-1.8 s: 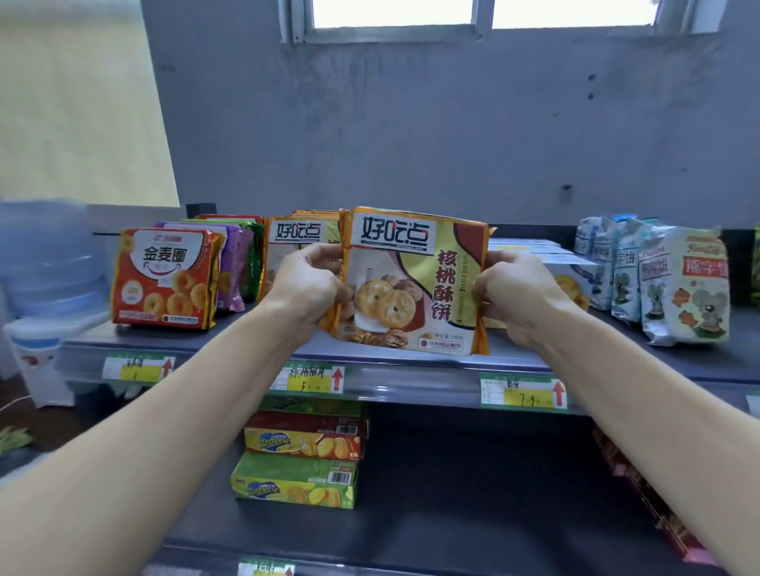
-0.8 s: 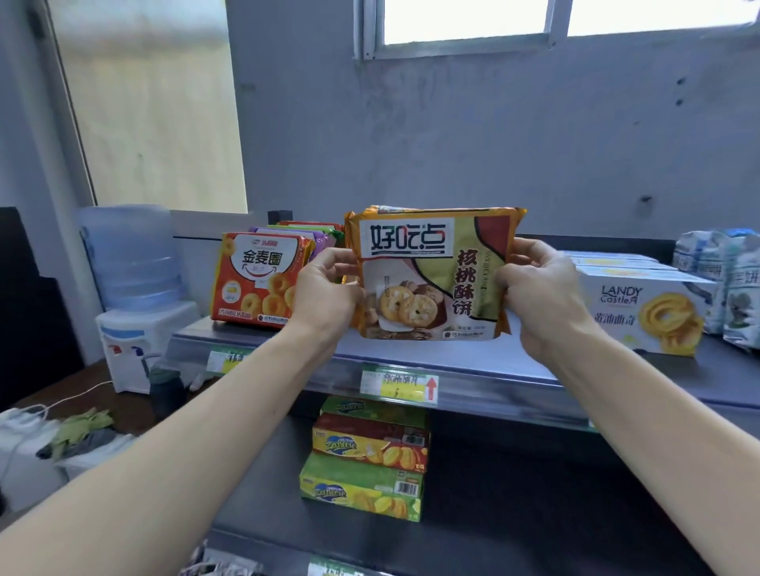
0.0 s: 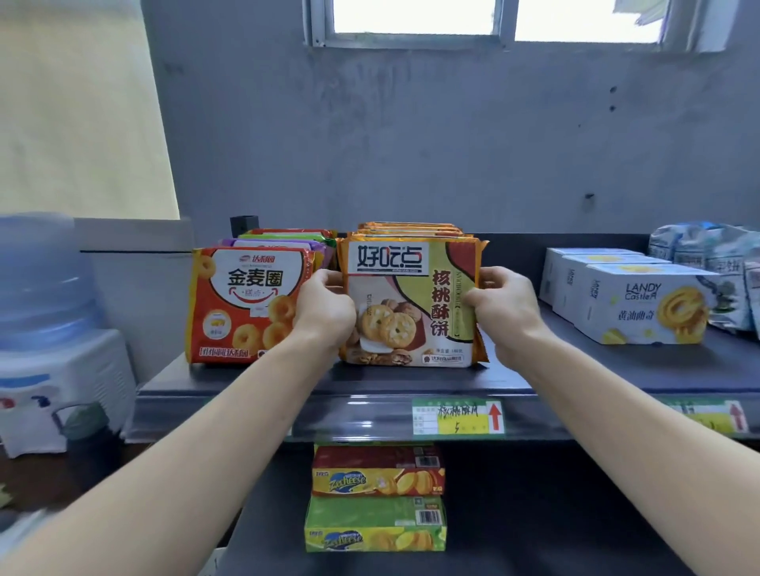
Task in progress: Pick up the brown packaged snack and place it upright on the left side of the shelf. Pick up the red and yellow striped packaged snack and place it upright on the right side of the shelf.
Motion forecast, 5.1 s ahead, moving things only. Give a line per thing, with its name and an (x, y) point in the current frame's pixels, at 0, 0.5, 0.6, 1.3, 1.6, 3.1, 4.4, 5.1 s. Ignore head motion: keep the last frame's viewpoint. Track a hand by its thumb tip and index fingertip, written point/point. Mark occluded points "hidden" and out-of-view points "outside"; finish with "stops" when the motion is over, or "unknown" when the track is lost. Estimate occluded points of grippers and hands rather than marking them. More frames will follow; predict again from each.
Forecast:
brown walnut cookie package: (411, 302) (412, 298) (412, 298) (418, 296) (418, 295) (517, 297) stops
left hand: (346, 303)/(347, 275) (382, 312)/(357, 282) (389, 315)/(363, 289) (400, 314)/(383, 296) (378, 285)/(352, 261) outside outside outside
right hand: (467, 292)/(460, 276) (456, 297)/(460, 280) (453, 297)/(455, 288) (463, 291)/(468, 279) (486, 276)/(501, 259) outside outside outside

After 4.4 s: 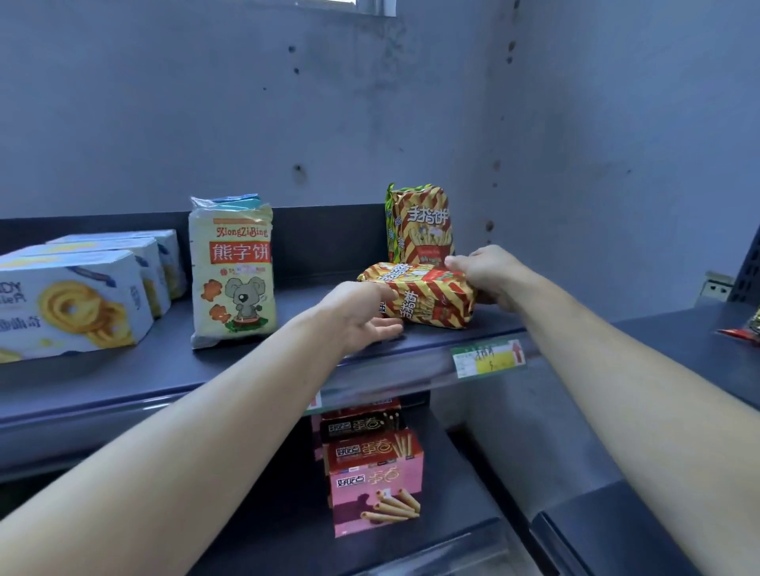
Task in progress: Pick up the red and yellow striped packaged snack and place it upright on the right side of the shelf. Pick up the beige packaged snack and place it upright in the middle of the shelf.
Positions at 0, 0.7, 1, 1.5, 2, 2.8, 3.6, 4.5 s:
red and yellow striped snack bag: (418, 293) (385, 233) (344, 236) (323, 231) (406, 220) (434, 254) (436, 250) (446, 248)
left hand: (398, 301)/(387, 296) (339, 272)/(336, 231) (260, 286)/(255, 239) (233, 293)/(222, 238) (372, 265)/(360, 229) (441, 264)/(406, 252) (450, 272)/(434, 257) (243, 267)/(243, 244)
right hand: (444, 256)/(457, 268) (367, 260)/(373, 250) (303, 262)/(322, 265) (276, 265)/(300, 259) (408, 242)/(425, 241) (457, 256)/(457, 256) (448, 252)/(441, 251) (437, 221)/(462, 203)

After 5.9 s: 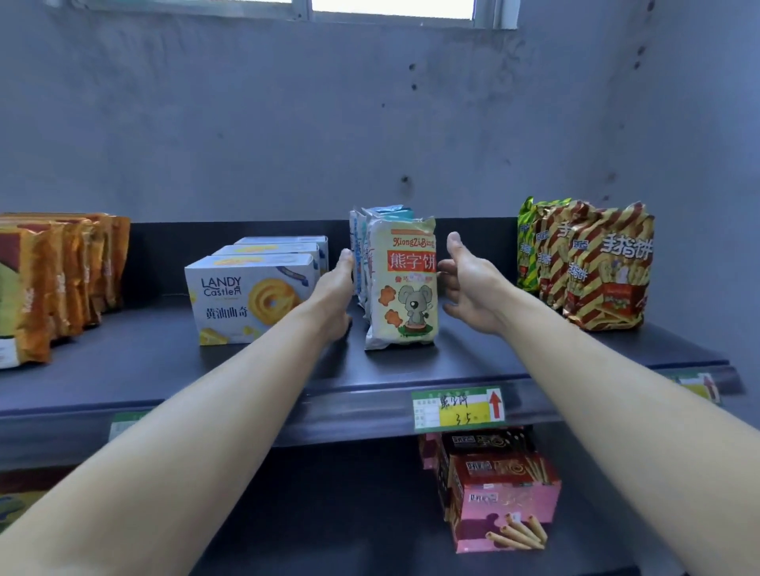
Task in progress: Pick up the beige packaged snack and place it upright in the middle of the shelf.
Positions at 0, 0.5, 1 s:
beige koala biscuit bag: (401, 283) (406, 287) (429, 290)
left hand: (351, 252)/(351, 272) (380, 251)/(393, 264) (392, 250)/(405, 260)
right hand: (447, 234)/(434, 267) (450, 222)/(406, 252) (458, 219)/(422, 245)

